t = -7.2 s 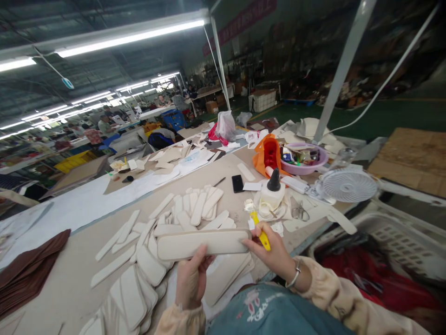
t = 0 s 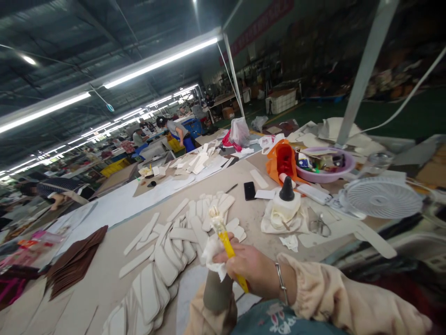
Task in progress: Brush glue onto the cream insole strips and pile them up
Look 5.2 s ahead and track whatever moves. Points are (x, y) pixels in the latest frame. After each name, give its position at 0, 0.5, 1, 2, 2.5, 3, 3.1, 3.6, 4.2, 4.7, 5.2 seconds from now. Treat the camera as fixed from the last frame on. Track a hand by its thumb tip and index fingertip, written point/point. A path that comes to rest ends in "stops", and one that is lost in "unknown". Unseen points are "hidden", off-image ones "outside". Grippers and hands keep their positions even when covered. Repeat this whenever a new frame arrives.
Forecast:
yellow glue brush: (229, 249) (246, 215) (260, 235) (250, 250) (239, 258) (225, 259) (227, 248) (233, 237) (241, 237) (244, 236) (248, 233)
layered cream insole strip: hidden (226, 275) (216, 250) (211, 259) (204, 264) (188, 268) (187, 265) (192, 270) (202, 266) (207, 266) (216, 261)
crumpled white tissue: (213, 254) (222, 224) (238, 243) hidden hidden hidden hidden hidden hidden hidden hidden
right hand: (231, 274)/(233, 282) (242, 239)/(246, 246) (260, 254)/(263, 260) (242, 269)/(253, 259) (234, 275)/(246, 272) (217, 268)/(230, 264) (217, 261)/(231, 256) (222, 252)/(232, 243) (231, 246)/(242, 244) (233, 244)/(245, 239) (239, 238)/(250, 237)

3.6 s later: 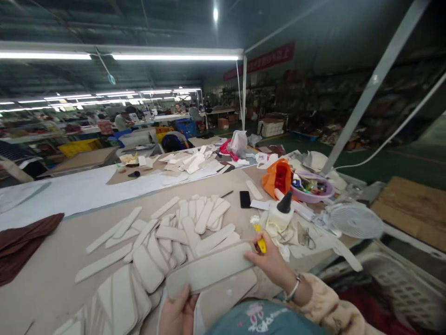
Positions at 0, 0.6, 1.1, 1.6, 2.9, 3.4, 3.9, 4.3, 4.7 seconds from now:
yellow glue brush: (259, 237) (266, 239) (265, 239) (267, 237) (273, 234) (275, 238) (275, 238) (276, 239) (264, 239)
layered cream insole strip: (210, 270) (223, 266) (227, 265) (233, 262) (234, 261) (240, 264) (243, 270) (238, 277) (233, 277)
left hand: (191, 284)/(182, 271) (198, 285)/(192, 269) (188, 282)/(192, 275) (200, 281)/(202, 273) (211, 282)/(208, 274) (210, 286)/(213, 279) (216, 300)/(212, 283) (215, 301)/(208, 282) (209, 297)/(209, 284)
right hand: (247, 252)/(257, 243) (256, 246)/(265, 245) (255, 245)/(265, 242) (258, 241)/(267, 240) (264, 237)/(272, 237) (267, 240)/(274, 241) unknown

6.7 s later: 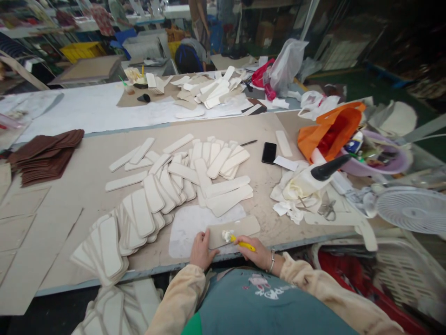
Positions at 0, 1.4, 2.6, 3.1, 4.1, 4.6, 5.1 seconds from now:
yellow glue brush: (240, 242) (225, 243) (241, 237) (225, 238) (231, 239) (235, 232) (251, 231)
right hand: (240, 248)/(235, 246) (226, 246)/(220, 247) (241, 244)/(237, 241) (227, 240)/(222, 240) (232, 241)/(227, 242) (236, 234)/(231, 232) (252, 234)/(247, 232)

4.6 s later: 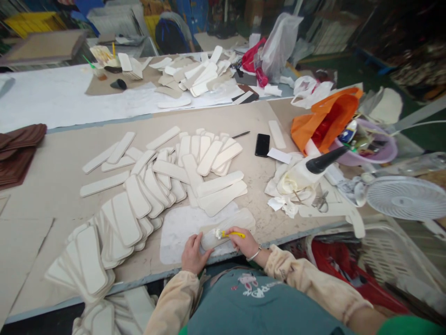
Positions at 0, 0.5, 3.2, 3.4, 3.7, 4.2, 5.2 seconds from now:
yellow glue brush: (230, 234) (246, 232) hidden hidden hidden (309, 238) (266, 225)
cream insole strip: (223, 197) (223, 197) hidden hidden hidden hidden (231, 238)
right hand: (231, 236)/(225, 235) (248, 236)/(242, 234) unknown

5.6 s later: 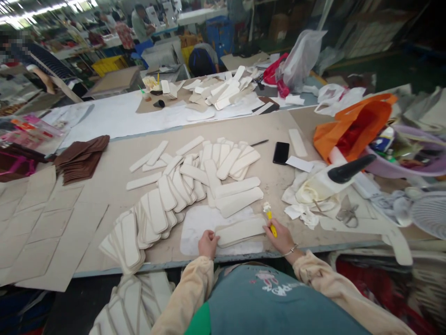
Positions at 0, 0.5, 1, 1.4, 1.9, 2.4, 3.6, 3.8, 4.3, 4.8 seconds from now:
yellow glue brush: (271, 221) (270, 219) (269, 216) (269, 213) (287, 215) (289, 215) (333, 230) (327, 228) (325, 230) (310, 228)
tan insole backing piece: (240, 234) (240, 234) (240, 234) (240, 234) (242, 223) (249, 216) (274, 220) (271, 219) (266, 221) (249, 222)
cream insole strip: (240, 231) (240, 230) (239, 228) (239, 228) (242, 221) (251, 214) (277, 220) (273, 220) (268, 222) (251, 222)
left hand: (217, 237)/(213, 234) (217, 236)/(215, 234) (218, 234)/(215, 234) (218, 234)/(215, 234) (226, 226)/(223, 226) (229, 190)/(223, 187) (234, 197)/(233, 191) (235, 199)/(233, 194) (227, 203)/(226, 195) (212, 207)/(212, 198)
right hand: (267, 227)/(269, 229) (265, 224)/(267, 227) (264, 221)/(266, 223) (264, 220)/(266, 221) (281, 221)/(279, 221) (280, 229)/(290, 224) (318, 235)/(332, 236) (313, 232)/(327, 234) (309, 235)/(323, 235) (299, 233)/(311, 234)

